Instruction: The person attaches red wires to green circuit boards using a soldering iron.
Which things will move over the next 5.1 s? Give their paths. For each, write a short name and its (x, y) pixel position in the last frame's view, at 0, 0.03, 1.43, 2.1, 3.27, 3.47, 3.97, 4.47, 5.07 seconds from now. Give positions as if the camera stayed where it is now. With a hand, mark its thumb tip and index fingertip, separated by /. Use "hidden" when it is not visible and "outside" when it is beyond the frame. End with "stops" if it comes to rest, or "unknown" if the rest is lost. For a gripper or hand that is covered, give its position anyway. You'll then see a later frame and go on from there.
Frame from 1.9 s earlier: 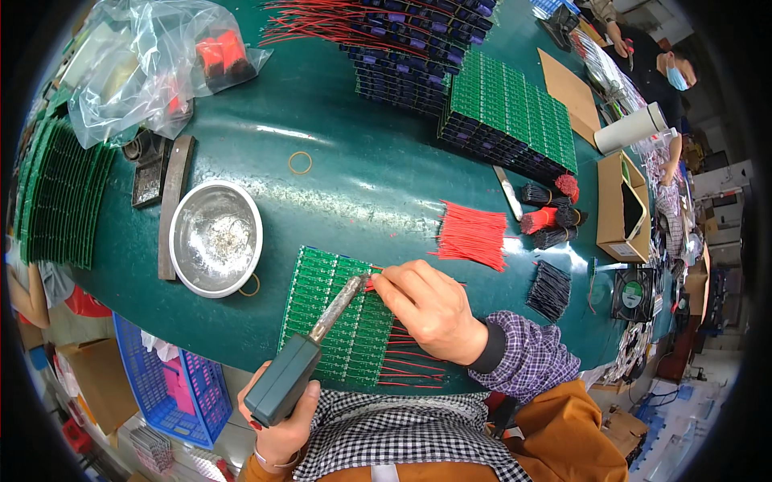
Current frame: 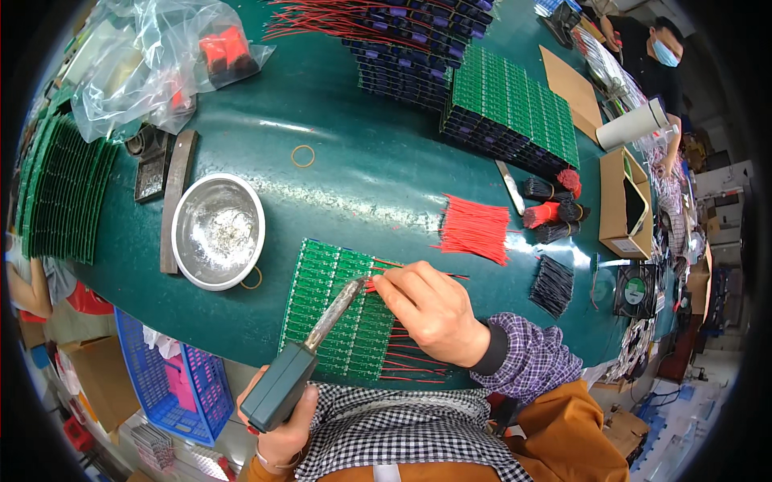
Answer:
dark green soldering iron: (294, 365) (293, 366) (295, 370) (288, 373) (294, 376) stops
small bunch of red wires: hidden hidden (370, 293) (369, 293) (371, 300) (370, 299) (370, 299) (368, 310) (366, 311)
left hand: (311, 392)/(295, 375) (308, 394)/(293, 379) (311, 395)/(294, 379) (304, 403)/(279, 383) (310, 401)/(295, 385) (308, 401)/(294, 386) stops

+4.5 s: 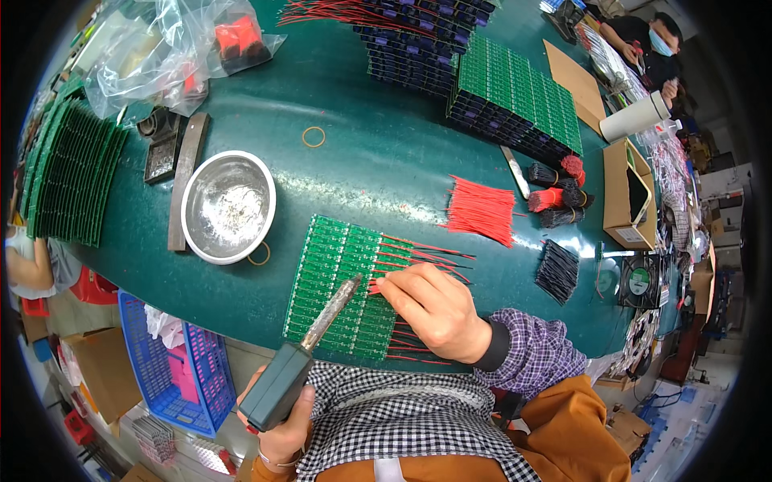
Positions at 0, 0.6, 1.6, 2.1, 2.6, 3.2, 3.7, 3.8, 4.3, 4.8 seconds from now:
dark green soldering iron: (291, 365) (295, 364) (290, 370) (294, 369) (285, 375) (289, 376) (294, 375) (292, 377) (286, 379) (287, 382)
small bunch of red wires: (375, 288) (373, 289) (373, 296) (372, 297) (371, 297) (371, 305) (371, 305) (371, 305) (371, 305) (368, 313)
left hand: (308, 392)/(291, 374) (311, 387)/(293, 372) (307, 399)/(280, 379) (309, 394)/(296, 379) (302, 401)/(286, 385) (305, 401)/(289, 387) (308, 401)/(295, 386) (308, 400)/(294, 386) (302, 407)/(279, 390) (303, 404)/(285, 388)
right hand: (393, 301)/(388, 282) (396, 307)/(383, 280) (397, 314)/(383, 287) (394, 314)/(381, 288) (394, 312)/(383, 289) (393, 320)/(381, 295) (393, 319)/(380, 296) unknown

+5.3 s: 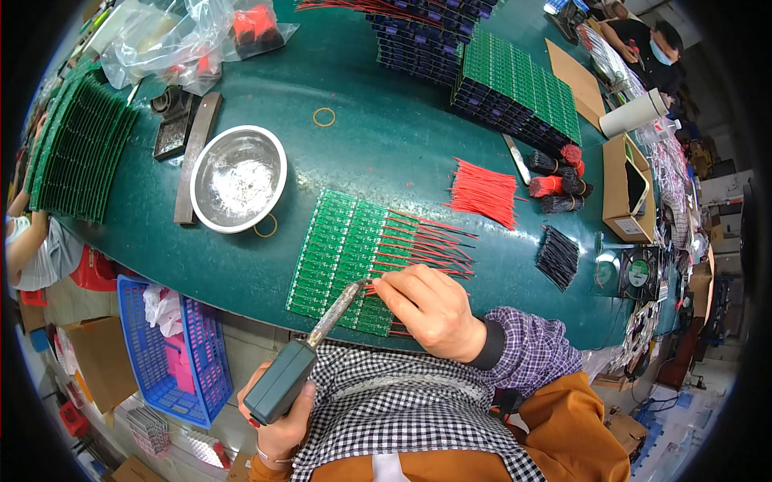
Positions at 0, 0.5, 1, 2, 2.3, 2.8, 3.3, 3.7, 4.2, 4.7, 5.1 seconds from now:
dark green soldering iron: (294, 363) (290, 364) (284, 368) (293, 369) (284, 373) (285, 374) (293, 374) (288, 375) (286, 376) (290, 379) (293, 379)
small bunch of red wires: (372, 289) (372, 289) (370, 298) (369, 298) (369, 298) (369, 305) (369, 303) (369, 303) (367, 313) stops
left hand: (309, 389)/(294, 374) (306, 390)/(292, 377) (301, 392)/(284, 374) (307, 395)/(293, 381) (301, 399)/(288, 385) (301, 398)/(286, 384) (308, 398)/(294, 383) (303, 400)/(289, 386) (303, 401)/(287, 386) (307, 403)/(290, 390) (307, 404)/(293, 390)
right hand: (393, 304)/(381, 280) (393, 305)/(381, 281) (393, 313)/(379, 287) (390, 312)/(376, 288) (390, 312)/(377, 288) (392, 317)/(379, 296) (393, 316)/(380, 297) (392, 315)/(381, 297) (389, 320)/(377, 303) stops

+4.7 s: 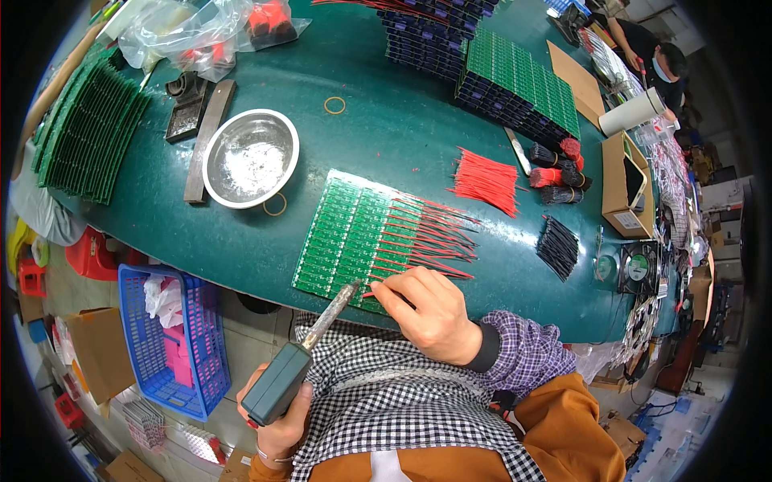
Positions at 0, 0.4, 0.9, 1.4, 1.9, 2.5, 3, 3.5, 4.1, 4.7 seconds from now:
dark green soldering iron: (291, 364) (294, 364) (285, 367) (283, 367) (288, 370) (294, 369) (284, 374) (283, 377) (292, 374) (281, 378)
left hand: (307, 389)/(290, 374) (308, 389)/(294, 375) (301, 392)/(287, 378) (302, 392)/(284, 376) (303, 394)/(288, 379) (308, 393)/(292, 381) (300, 398)/(287, 384) (301, 399)/(284, 382) (306, 399)/(291, 385) (297, 403)/(281, 389)
right hand: (390, 305)/(378, 284) (390, 305)/(379, 282) (391, 305)/(379, 282) (390, 310)/(377, 289) (389, 314)/(376, 293) (387, 312)/(373, 291) (388, 312)/(374, 291) (389, 315)/(378, 301) stops

